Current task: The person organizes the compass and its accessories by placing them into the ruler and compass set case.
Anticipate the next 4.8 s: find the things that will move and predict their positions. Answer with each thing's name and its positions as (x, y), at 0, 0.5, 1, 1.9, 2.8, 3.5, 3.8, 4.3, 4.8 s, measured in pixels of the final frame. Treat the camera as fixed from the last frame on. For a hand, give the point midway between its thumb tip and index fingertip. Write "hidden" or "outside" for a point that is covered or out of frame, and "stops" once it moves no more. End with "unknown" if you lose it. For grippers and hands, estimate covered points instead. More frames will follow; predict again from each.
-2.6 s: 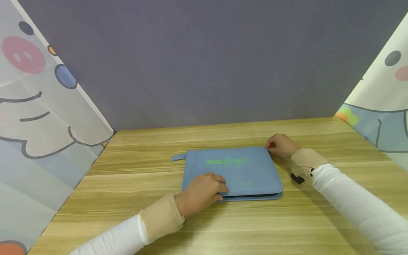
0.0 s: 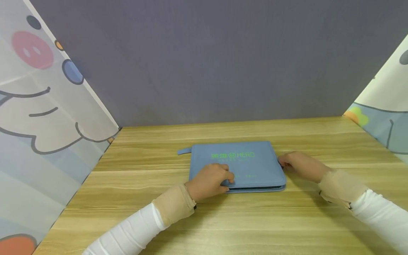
blue zippered compass set case: (236, 166) (235, 165) (235, 165) (235, 165) (235, 166) (235, 166) (232, 160) (234, 157) (238, 156)
left hand: (231, 192) (230, 192) (230, 191) (230, 191) (212, 159) (202, 150) (199, 155) (204, 173) (213, 187)
right hand: (290, 170) (299, 186) (290, 194) (248, 199) (246, 199) (252, 196) (259, 181) (266, 160) (267, 154)

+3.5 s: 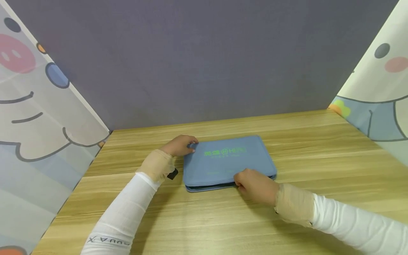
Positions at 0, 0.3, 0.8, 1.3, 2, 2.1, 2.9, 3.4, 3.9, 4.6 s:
blue zippered compass set case: (228, 162) (225, 157) (227, 154) stops
left hand: (195, 148) (192, 153) (198, 171) (207, 185) (223, 175) (225, 175) (224, 178) stops
right hand: (245, 190) (251, 176) (257, 156) (258, 149) (259, 149) (259, 149) (262, 151) (264, 159) (271, 172) (270, 188)

